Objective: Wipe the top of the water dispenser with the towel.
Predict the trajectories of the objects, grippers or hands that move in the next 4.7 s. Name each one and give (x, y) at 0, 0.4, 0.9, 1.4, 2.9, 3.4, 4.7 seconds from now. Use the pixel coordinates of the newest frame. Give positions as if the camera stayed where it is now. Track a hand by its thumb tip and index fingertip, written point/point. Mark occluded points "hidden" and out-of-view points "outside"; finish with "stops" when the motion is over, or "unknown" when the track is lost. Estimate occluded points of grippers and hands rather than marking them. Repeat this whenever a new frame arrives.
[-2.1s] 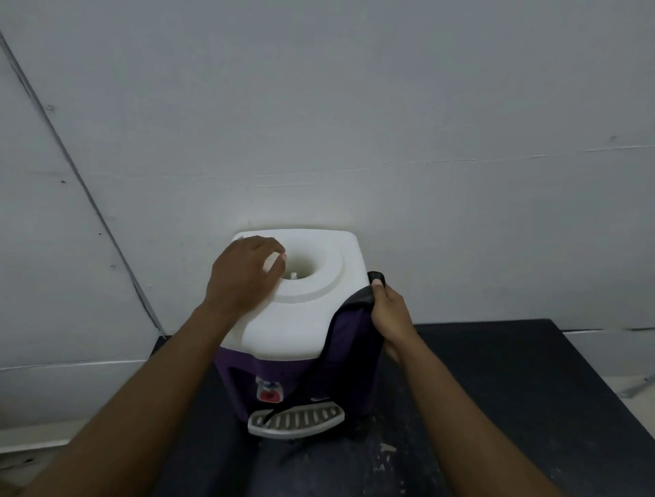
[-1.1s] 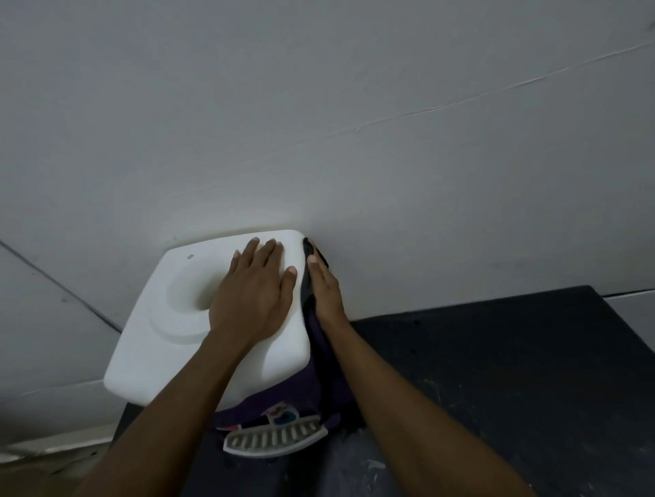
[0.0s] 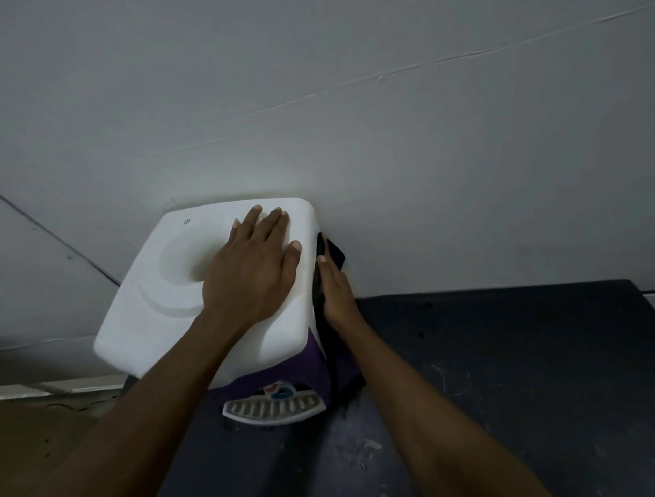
purple and black towel: (334, 343) (335, 347) (330, 340) (332, 347) (327, 338) (330, 352) (327, 321)
left hand: (291, 243)/(279, 214) (295, 243)/(282, 214) (299, 246)/(285, 213) (299, 248)/(286, 215) (312, 257)/(286, 211) (316, 260)/(289, 209) (314, 276)/(292, 202)
right hand: (322, 258)/(323, 242) (322, 267)/(322, 253) (328, 286)/(330, 273) (321, 260)/(322, 248) (328, 315)/(326, 294) (329, 295)/(325, 281) (329, 289)/(331, 273)

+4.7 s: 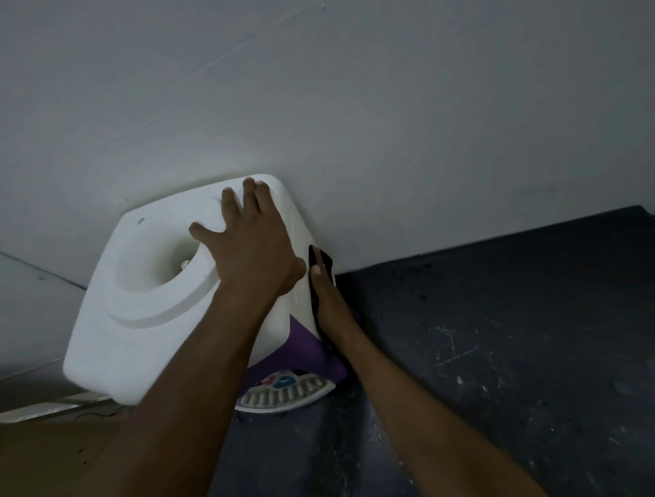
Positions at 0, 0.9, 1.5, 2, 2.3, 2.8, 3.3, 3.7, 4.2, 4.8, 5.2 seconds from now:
purple and black towel: (318, 302) (326, 314) (332, 328) (335, 342) (333, 342) (335, 330) (336, 329) (346, 345) (314, 272) (334, 300) (358, 320)
left hand: (293, 257)/(253, 180) (292, 255)/(258, 179) (291, 253)/(261, 181) (292, 254)/(263, 180) (291, 254)/(263, 180) stops
right hand: (315, 268)/(316, 251) (325, 271)/(320, 264) (322, 263)/(320, 256) (321, 269)/(320, 266) (320, 283)/(322, 273) (325, 284)/(326, 284) (325, 291)/(326, 288) (328, 267)/(331, 275) (305, 243)/(304, 229) (323, 270)/(325, 261) (331, 288)/(335, 291)

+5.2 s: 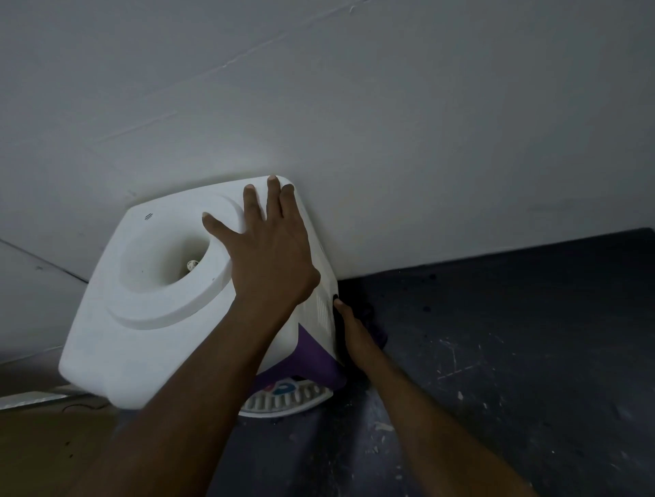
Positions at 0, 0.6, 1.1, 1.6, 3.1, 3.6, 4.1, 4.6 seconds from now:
purple and black towel: (360, 328) (355, 337) (336, 337) (319, 285) (350, 347) (351, 347) stops
left hand: (302, 260)/(281, 182) (297, 257)/(280, 184) (307, 257)/(281, 183) (310, 264)/(287, 187) (310, 254)/(292, 193) stops
right hand: (336, 294)/(339, 297) (326, 314)/(325, 295) (313, 301)/(313, 274) (301, 251)/(308, 231) (327, 354)/(330, 326) (327, 352)/(330, 327) (334, 356)/(332, 334) (332, 336)/(333, 319)

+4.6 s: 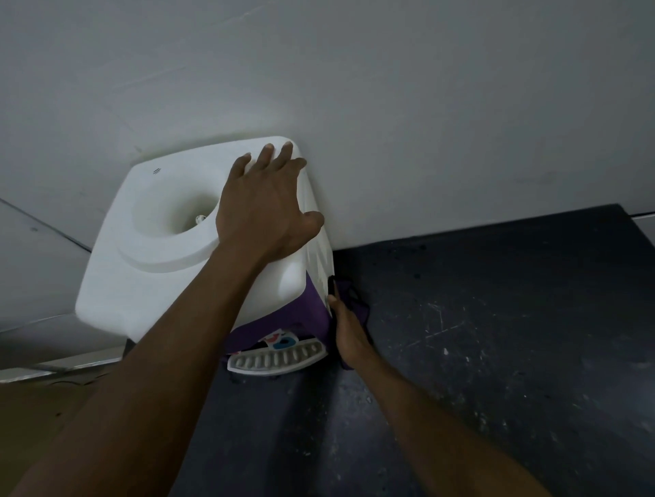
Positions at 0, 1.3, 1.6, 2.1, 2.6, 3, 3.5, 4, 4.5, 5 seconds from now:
purple and black towel: (352, 307) (338, 298) (342, 306) (324, 292) (345, 294) (349, 314) (353, 327) (343, 333) (318, 302) (316, 293)
right hand: (331, 296)/(331, 283) (315, 284)/(321, 255) (315, 304)/(319, 270) (311, 262)/(315, 238) (324, 282)/(327, 264) (333, 250)/(329, 258) (339, 271)/(334, 276) (332, 314)/(329, 296) (313, 291)/(314, 255) (306, 260)/(305, 239)

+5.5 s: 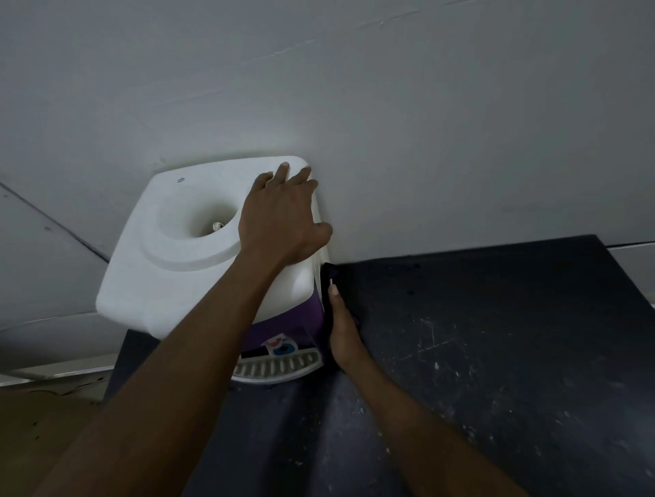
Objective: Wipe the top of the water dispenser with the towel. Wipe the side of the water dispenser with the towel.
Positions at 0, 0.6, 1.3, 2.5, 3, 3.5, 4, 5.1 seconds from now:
purple and black towel: (326, 307) (313, 314) (143, 249) (125, 265) (163, 267) (144, 275) (128, 280) (134, 263)
left hand: (323, 223)/(311, 181) (322, 195)/(323, 172) (106, 207)/(139, 233) (79, 236)/(154, 231) (156, 223)/(178, 219) (138, 237)/(157, 220) (129, 243)/(140, 222) (130, 231)/(147, 213)
right hand: (328, 282)/(321, 274) (318, 268)/(310, 245) (134, 164)/(112, 172) (121, 210)/(134, 181) (127, 210)/(137, 182) (124, 215)/(131, 179) (131, 220)/(138, 182) (127, 225)/(134, 184)

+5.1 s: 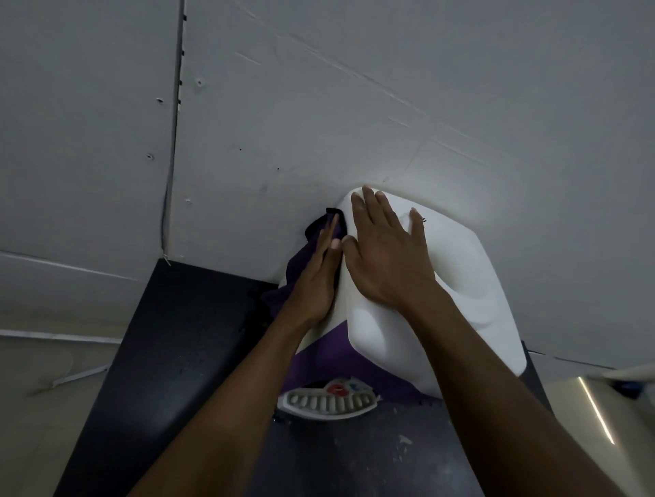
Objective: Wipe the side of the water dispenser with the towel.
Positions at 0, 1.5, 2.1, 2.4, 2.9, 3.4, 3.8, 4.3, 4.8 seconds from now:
purple and black towel: (302, 266) (303, 307) (290, 278) (281, 304) (281, 300) (280, 298) (277, 319) (278, 300) (275, 313)
left hand: (341, 239)/(334, 217) (347, 284)/(344, 249) (327, 248)/(321, 226) (325, 277)/(322, 252) (316, 273)/(312, 253) (315, 271)/(310, 251) (314, 296)/(310, 274) (310, 272)/(306, 252) (311, 283)/(307, 264)
right hand: (349, 233)/(359, 190) (350, 230)/(352, 196) (336, 240)/(349, 193) (321, 227)/(347, 193) (339, 236)/(345, 197) (325, 250)/(343, 196) (328, 255)/(342, 197) (315, 256)/(339, 195) (313, 259)/(339, 196)

